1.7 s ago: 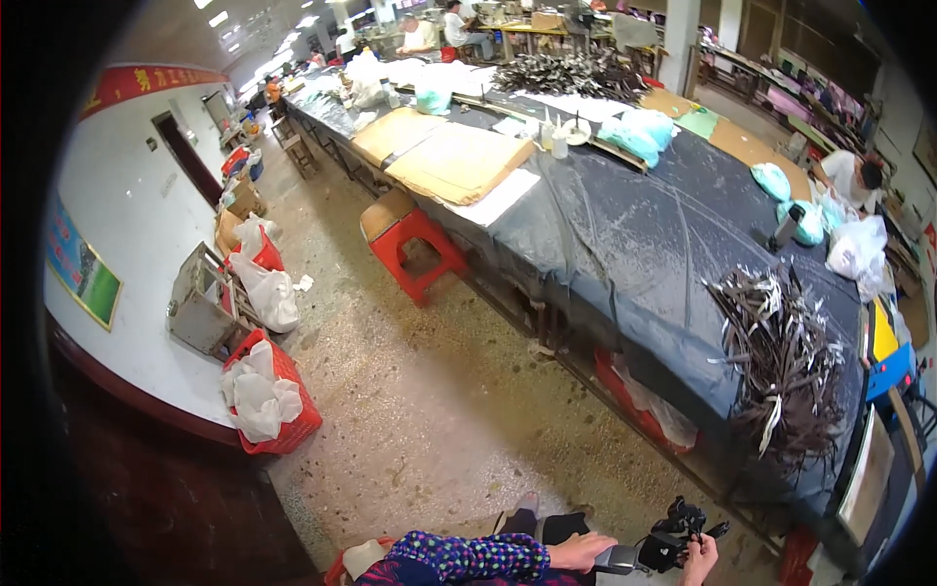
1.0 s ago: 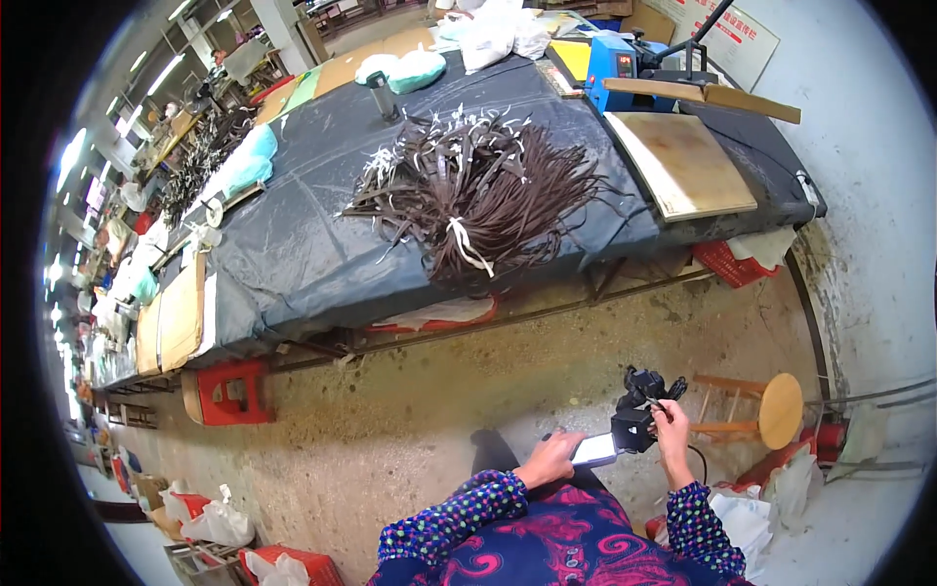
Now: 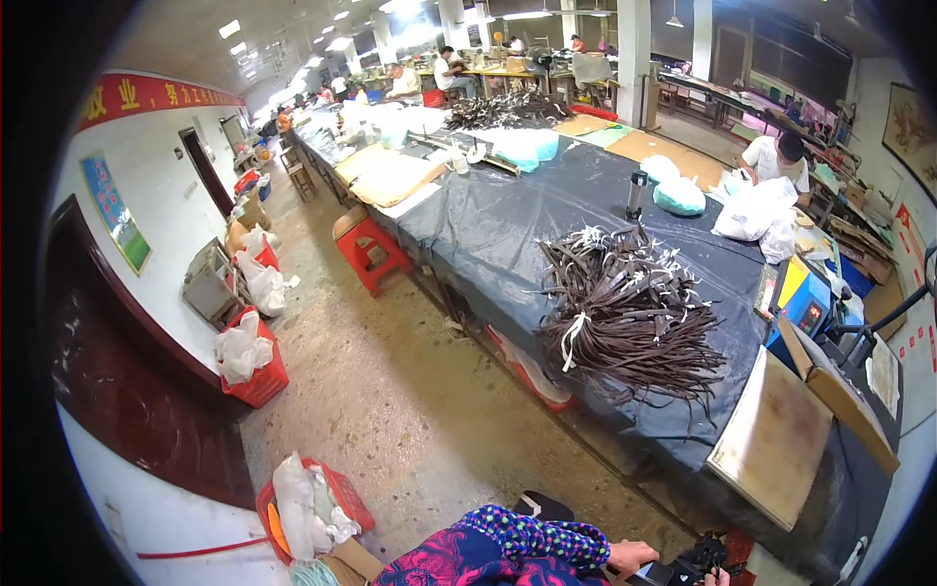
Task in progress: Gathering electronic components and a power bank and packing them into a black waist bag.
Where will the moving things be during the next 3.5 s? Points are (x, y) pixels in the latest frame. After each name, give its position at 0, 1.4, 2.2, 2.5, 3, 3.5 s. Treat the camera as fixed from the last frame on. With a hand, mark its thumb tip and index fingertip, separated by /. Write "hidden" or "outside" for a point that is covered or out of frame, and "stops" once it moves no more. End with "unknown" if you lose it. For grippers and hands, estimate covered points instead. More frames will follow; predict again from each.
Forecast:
dark rectangular power bank: (651, 576) (717, 560) (603, 403) (576, 364) (513, 292) (509, 273)
black electronic device with coiled cables and strap: (697, 564) (723, 557) (655, 425) (646, 384) (589, 327) (562, 308)
left hand: (617, 581)/(651, 562) (687, 571)/(710, 547) (579, 444)/(600, 410) (558, 404)/(577, 372) (502, 331)/(521, 308) (501, 295)/(516, 282)
right hand: (709, 570)/(716, 563) (744, 558)/(745, 554) (664, 412)/(664, 411) (657, 367)/(656, 364) (591, 293)/(591, 291) (561, 284)/(561, 281)

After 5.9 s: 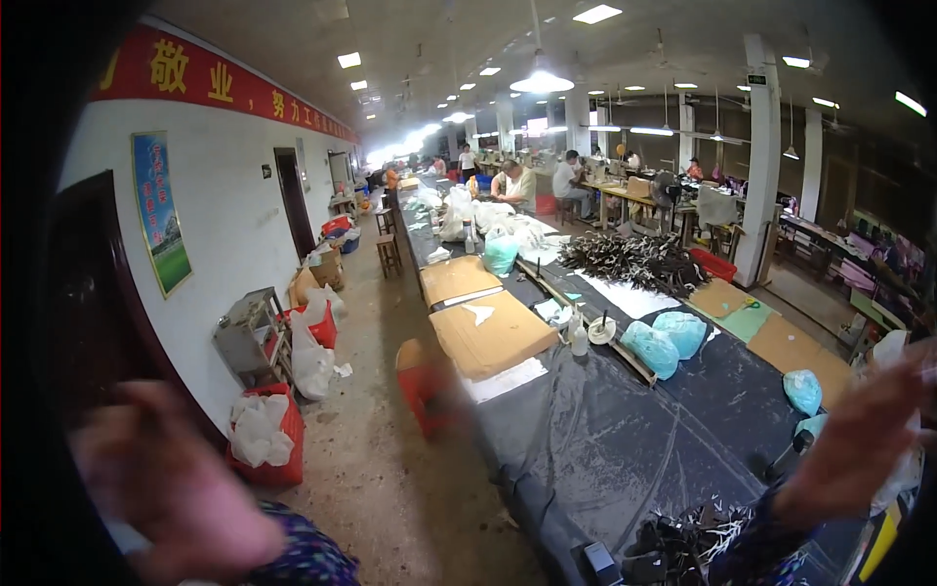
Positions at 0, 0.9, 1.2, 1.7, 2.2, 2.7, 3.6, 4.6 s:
tied bundle of brown straps with white tips: (713, 546) (713, 546) (713, 546) (713, 546) (713, 546) (713, 546) outside (731, 585)
left hand: (177, 495)/(197, 447) (547, 576)/(555, 570) outside outside outside outside outside outside/(622, 563)
right hand: (854, 414)/(861, 369) (668, 573)/(674, 561) outside outside outside outside outside (674, 582)/(689, 572)

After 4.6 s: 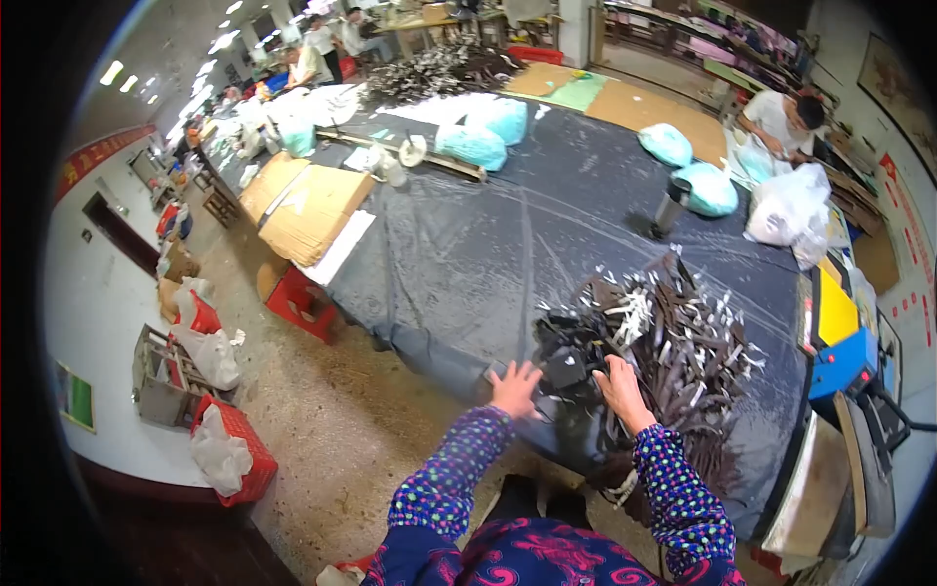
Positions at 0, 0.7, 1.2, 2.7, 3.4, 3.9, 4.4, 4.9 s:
black electronic device with coiled cables and strap: (568, 359) (572, 354) (560, 360) (527, 354) stops
left hand: (534, 417)/(534, 371) (520, 344)/(540, 306) (517, 371)/(535, 340) (560, 162)/(565, 123) (514, 400)/(525, 378) (534, 432)/(548, 409) (554, 423)/(568, 408) (562, 425)/(576, 412)
right hand: (597, 375)/(607, 359) (589, 350)/(602, 360) (567, 358)/(582, 360) (573, 388)/(577, 392) (618, 416)/(648, 400) (618, 415)/(646, 397) unknown

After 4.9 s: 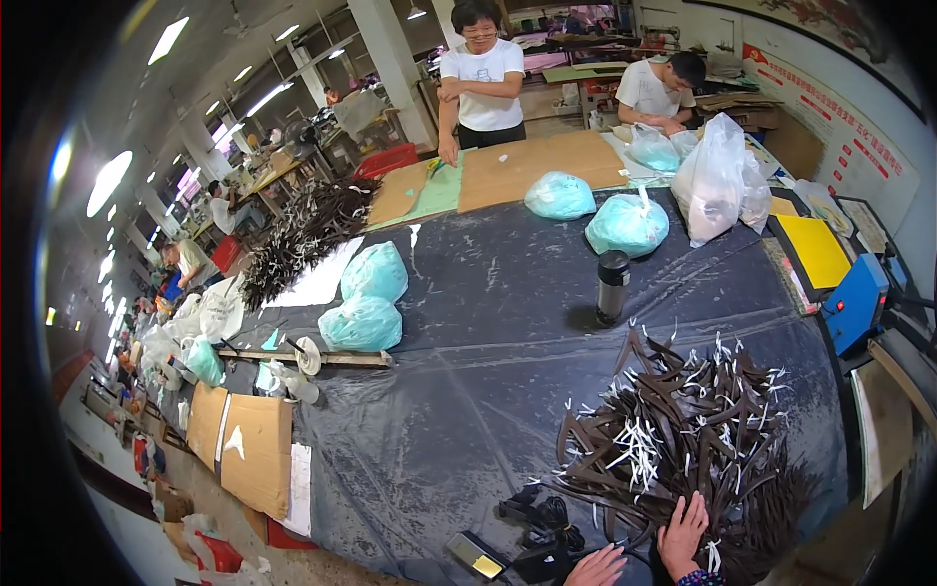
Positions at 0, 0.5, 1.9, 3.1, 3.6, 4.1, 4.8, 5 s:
tied bundle of brown straps with white tips: (685, 454) (685, 454) (685, 454) (689, 462) (712, 440) (517, 267) (490, 266) (496, 277)
right hand: (665, 529)/(684, 499) (675, 531)/(694, 502) (685, 562)/(715, 534) (700, 551)/(723, 531) (794, 369)/(797, 364) (493, 120)/(460, 110) (498, 289)/(514, 276) (575, 272)/(583, 253)

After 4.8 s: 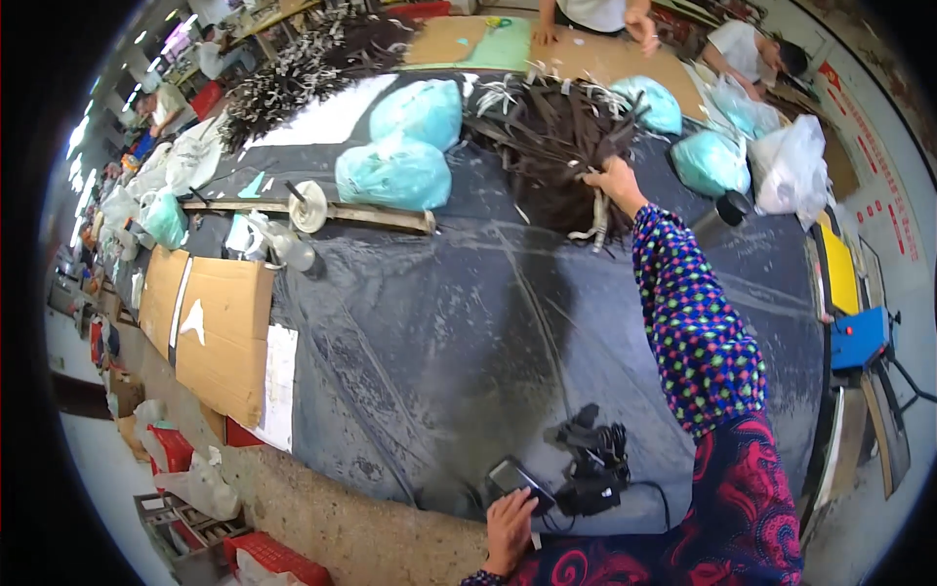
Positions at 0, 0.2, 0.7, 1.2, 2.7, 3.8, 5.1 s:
left hand: (527, 514)/(534, 499) (537, 512)/(546, 501) (613, 511)/(628, 501) (660, 520)/(671, 506) (681, 491)/(690, 477) (678, 502)/(687, 486) (523, 477)/(488, 449)
right hand: (587, 180)/(604, 171) (701, 200)/(706, 184) (784, 172)/(771, 209) (833, 340)/(833, 339) (830, 346)/(833, 347) (832, 336)/(832, 335) (605, 495)/(601, 489)

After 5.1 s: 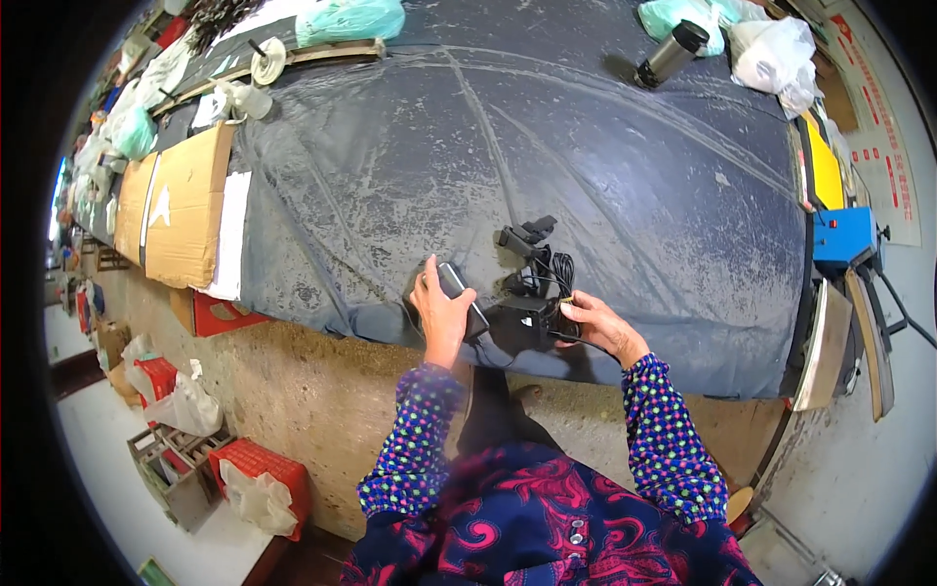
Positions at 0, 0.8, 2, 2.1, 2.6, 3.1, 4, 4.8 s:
dark rectangular power bank: (460, 300) (434, 334) (712, 489) (720, 491) (766, 496) (798, 471) (832, 441) (869, 358)
black electronic device with coiled cables and strap: (533, 290) (529, 320) (720, 507) (727, 509) (771, 491) (797, 472) (836, 435) (868, 344)
left hand: (469, 293)/(431, 257) (437, 329)/(444, 290) (737, 481)/(734, 476) (745, 486)/(741, 482) (786, 495)/(780, 493) (817, 466)/(810, 464) (846, 433)/(839, 428) (875, 346)/(873, 342)
right hand: (559, 314)/(556, 311) (562, 360)/(554, 358) (725, 525)/(723, 526) (733, 525)/(730, 526) (771, 503)/(770, 500) (799, 478)/(797, 476) (835, 439)/(835, 439) (870, 350)/(868, 350)

